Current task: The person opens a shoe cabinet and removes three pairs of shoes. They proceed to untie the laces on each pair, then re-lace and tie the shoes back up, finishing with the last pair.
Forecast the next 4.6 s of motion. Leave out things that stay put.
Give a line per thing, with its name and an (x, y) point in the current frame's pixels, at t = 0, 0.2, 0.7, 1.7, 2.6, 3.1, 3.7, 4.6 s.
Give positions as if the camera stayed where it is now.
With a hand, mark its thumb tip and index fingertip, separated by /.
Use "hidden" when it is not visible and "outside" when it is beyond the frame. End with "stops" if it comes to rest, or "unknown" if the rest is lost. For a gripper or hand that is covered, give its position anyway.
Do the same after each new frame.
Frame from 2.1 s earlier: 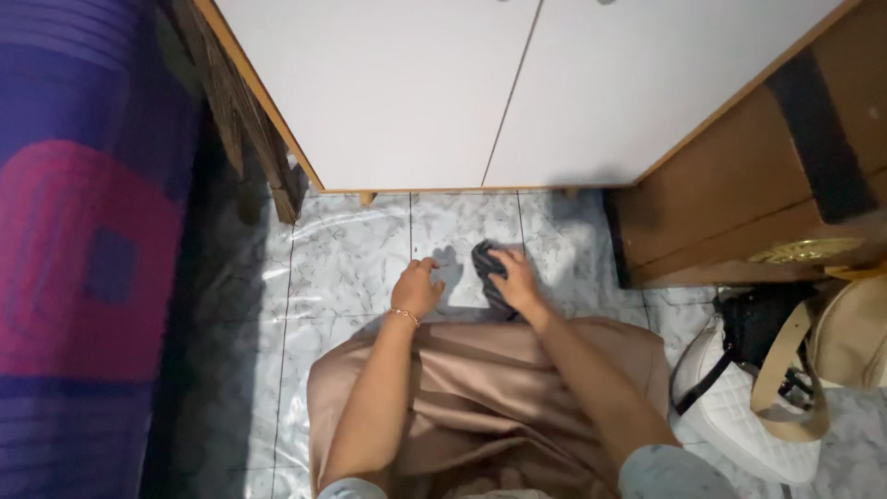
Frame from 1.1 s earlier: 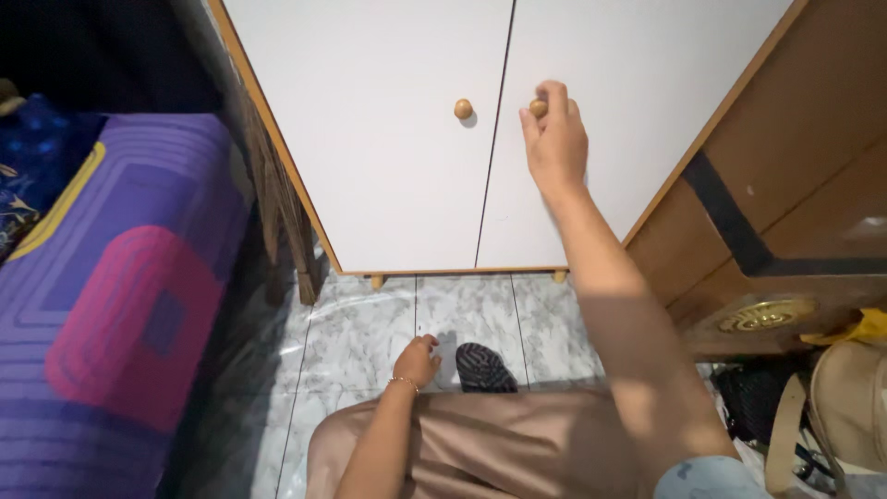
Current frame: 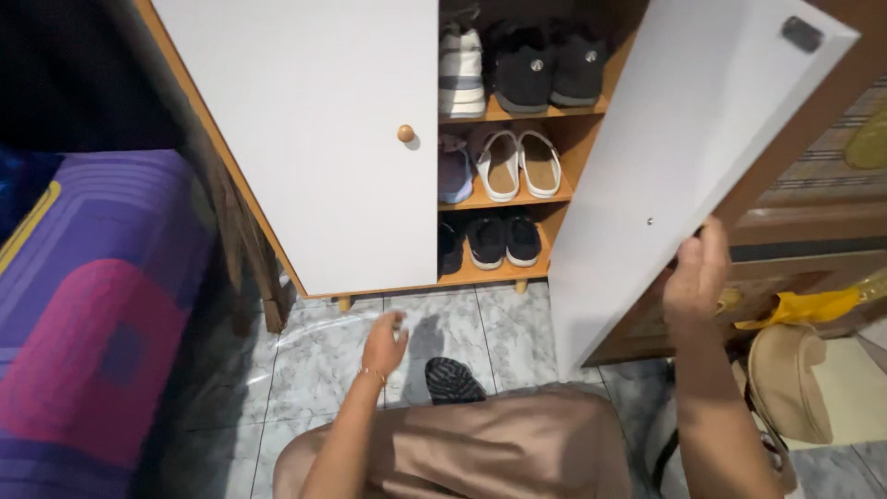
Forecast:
white cabinet door: (679, 173) (698, 170) (707, 166) (637, 223) stops
white cabinet door: (319, 139) (319, 139) (306, 143) (255, 152) (82, 249) (64, 234) (94, 224) (211, 252)
left hand: (405, 331)/(402, 316) (403, 270)/(397, 248) (401, 158)/(396, 121) (377, 158)/(371, 149) outside outside outside (498, 108)/(510, 56)
right hand: (688, 237)/(682, 216) (697, 240)/(702, 222) (748, 236)/(749, 220) (640, 315)/(648, 304) (482, 337)/(485, 338) (481, 341)/(484, 342) (491, 345)/(490, 346) (551, 91)/(577, 26)

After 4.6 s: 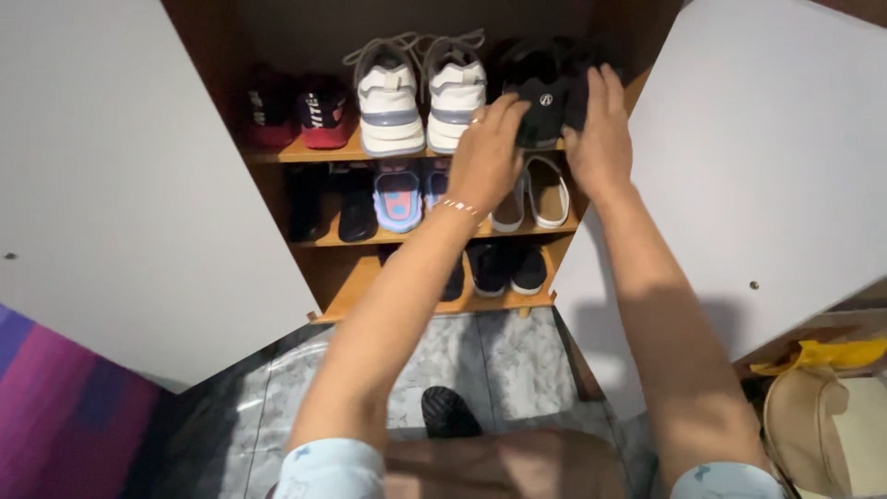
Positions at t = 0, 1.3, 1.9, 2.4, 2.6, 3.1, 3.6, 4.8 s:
dark grey lace-up sneaker: (536, 90) (541, 152) (495, 331) (476, 354) (476, 355) (470, 349) (463, 355) (463, 355)
dark grey lace-up sneaker: (588, 83) (625, 154) (548, 337) (522, 353) (522, 353) (516, 345) (500, 355) (500, 355)
white sneaker: (389, 100) (389, 100) (389, 100) (389, 100) (389, 100) (389, 100) (389, 100) (399, 143)
white sneaker: (456, 91) (456, 91) (456, 91) (456, 91) (456, 91) (456, 91) (456, 91) (471, 140)
left hand: (513, 150)/(526, 101) (557, 233)/(567, 218) (498, 427)/(503, 419) (490, 429)/(493, 422) (483, 433)/(491, 418) (472, 406)/(481, 390) (403, 183)/(407, 145) (398, 181)/(402, 162)
right hand: (568, 131)/(594, 69) (591, 235)/(619, 204) (532, 424)/(537, 408) (520, 426)/(517, 411) (516, 421)/(513, 407) (516, 410)/(514, 393) (475, 218)/(486, 181) (461, 203)/(476, 159)

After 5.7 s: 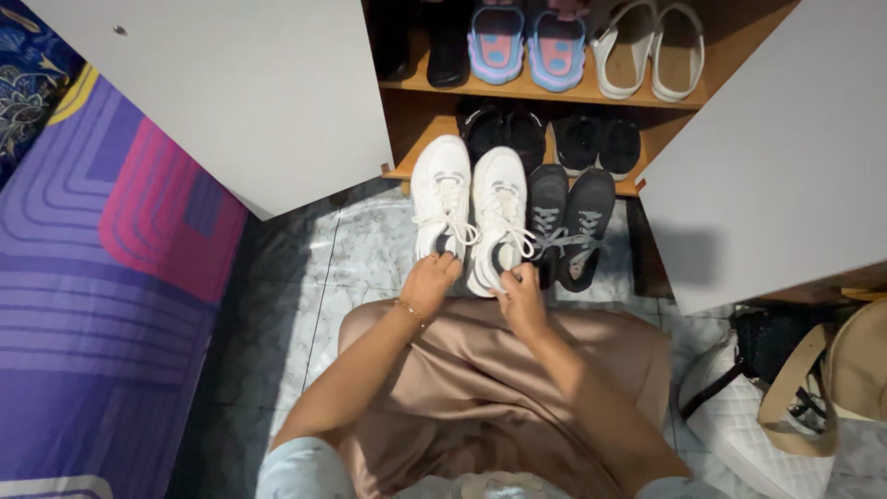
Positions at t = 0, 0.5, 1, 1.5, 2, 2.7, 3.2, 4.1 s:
small black and red shoe: outside outside outside outside outside (377, 117) (367, 249) (370, 239)
small black and red shoe: outside outside outside outside outside (438, 127) (402, 243) (406, 261)
left hand: (448, 279)/(453, 274) (449, 280)/(455, 274) (442, 273)/(451, 267) outside outside (395, 167)/(395, 157) (373, 268)/(376, 262) (396, 249)/(394, 243)
right hand: (490, 290)/(503, 284) (482, 292)/(478, 285) (479, 296)/(478, 277) outside outside (442, 191)/(451, 166) (403, 277)/(403, 261) (438, 271)/(438, 253)

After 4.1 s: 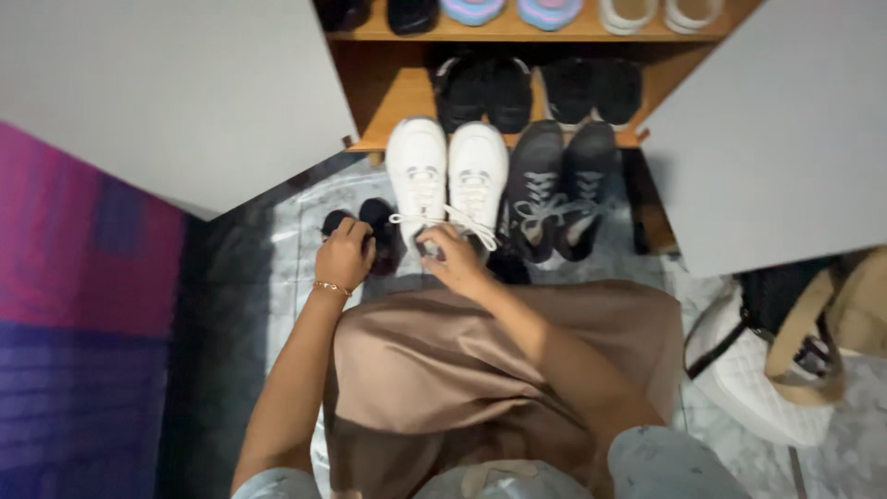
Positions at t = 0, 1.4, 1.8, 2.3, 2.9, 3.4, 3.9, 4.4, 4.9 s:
dark grey lace-up sneaker: (585, 190) (612, 200) (613, 199) (621, 195) (618, 185) (622, 181) (627, 183) (623, 186) (617, 184)
small black and red shoe: (340, 230) (378, 250) stops
left hand: (373, 240)/(369, 233) (600, 243)/(598, 221) (602, 265)/(580, 237) (600, 267)/(589, 232) (592, 253)/(585, 224) (608, 213)/(621, 193) (607, 221)/(616, 200) (599, 223)/(608, 205) (600, 210)/(600, 200)
right hand: (425, 261)/(422, 240) (622, 220)/(624, 220) (629, 220)/(630, 220) (633, 218)/(634, 218) (640, 207)/(641, 206) (649, 212)/(646, 212) (695, 223)/(696, 220) (666, 244)/(659, 245) (612, 232)/(622, 210)

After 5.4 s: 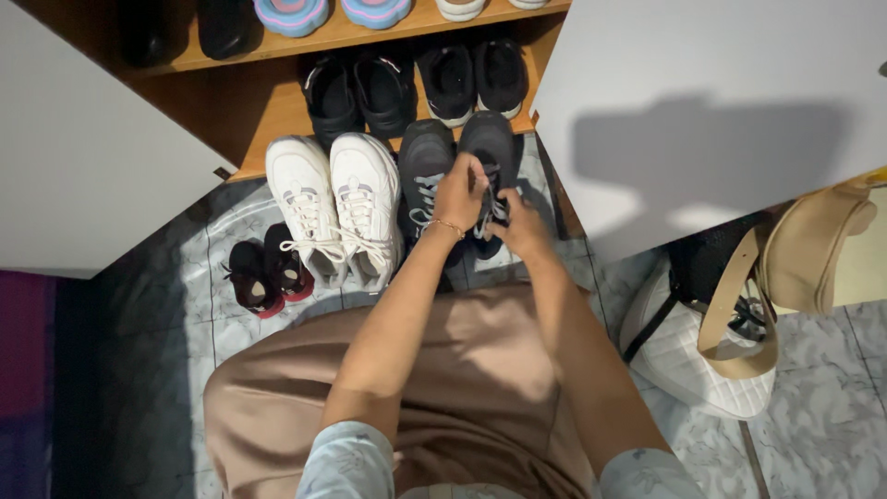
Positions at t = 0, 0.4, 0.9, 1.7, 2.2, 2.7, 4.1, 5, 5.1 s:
left hand: (484, 178)/(476, 170) (470, 143)/(458, 141) (457, 187)/(453, 164) (495, 251)/(498, 217) (496, 252)/(497, 209) (496, 247)/(498, 216) (487, 220)/(478, 204) (493, 219)/(490, 202) (491, 220)/(490, 204)
right hand: (491, 226)/(504, 195) (495, 221)/(504, 196) (502, 205)/(506, 200) (494, 204)/(503, 195) (514, 184)/(517, 177) (540, 179)/(541, 163) (594, 193)/(587, 187) (508, 203)/(509, 201) (526, 195)/(520, 193)

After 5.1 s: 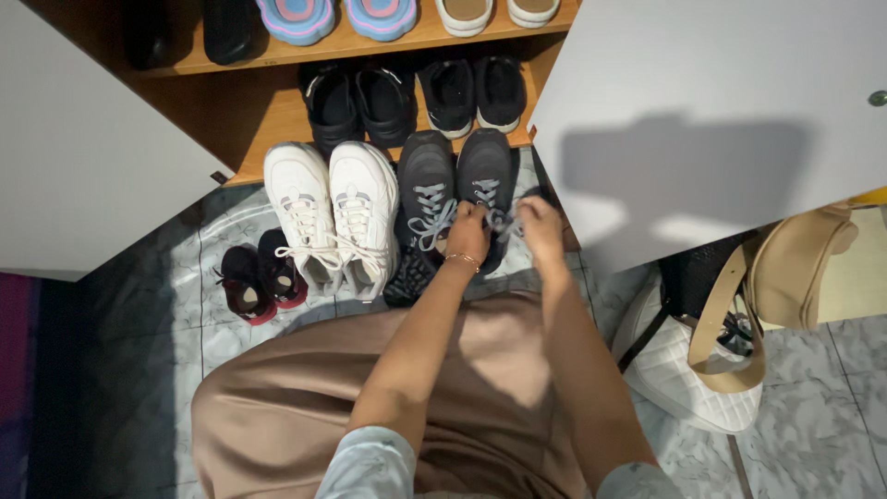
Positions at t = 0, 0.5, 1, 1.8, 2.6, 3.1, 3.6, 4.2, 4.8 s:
dark grey lace-up sneaker: (427, 194) (427, 194) (427, 194) (427, 194) (427, 194) (427, 194) (427, 194) (411, 197) (392, 195)
dark grey lace-up sneaker: (485, 191) (486, 193) (482, 193) (483, 191) (488, 205) (490, 212) (486, 215) (479, 189) (479, 189)
left hand: (488, 229)/(487, 214) (485, 223)/(486, 213) (486, 223)/(485, 214) (487, 219)/(487, 211) (501, 207)/(499, 189) (510, 154)/(506, 134) (508, 148)/(521, 128) (412, 236)/(414, 229) (413, 249)/(412, 236)
right hand: (523, 206)/(517, 204) (499, 222)/(504, 217) (509, 214)/(510, 211) (529, 206)/(527, 177) (508, 224)/(511, 214) (527, 199)/(533, 199) (554, 168)/(567, 148) (456, 224)/(459, 204) (447, 205)/(448, 201)

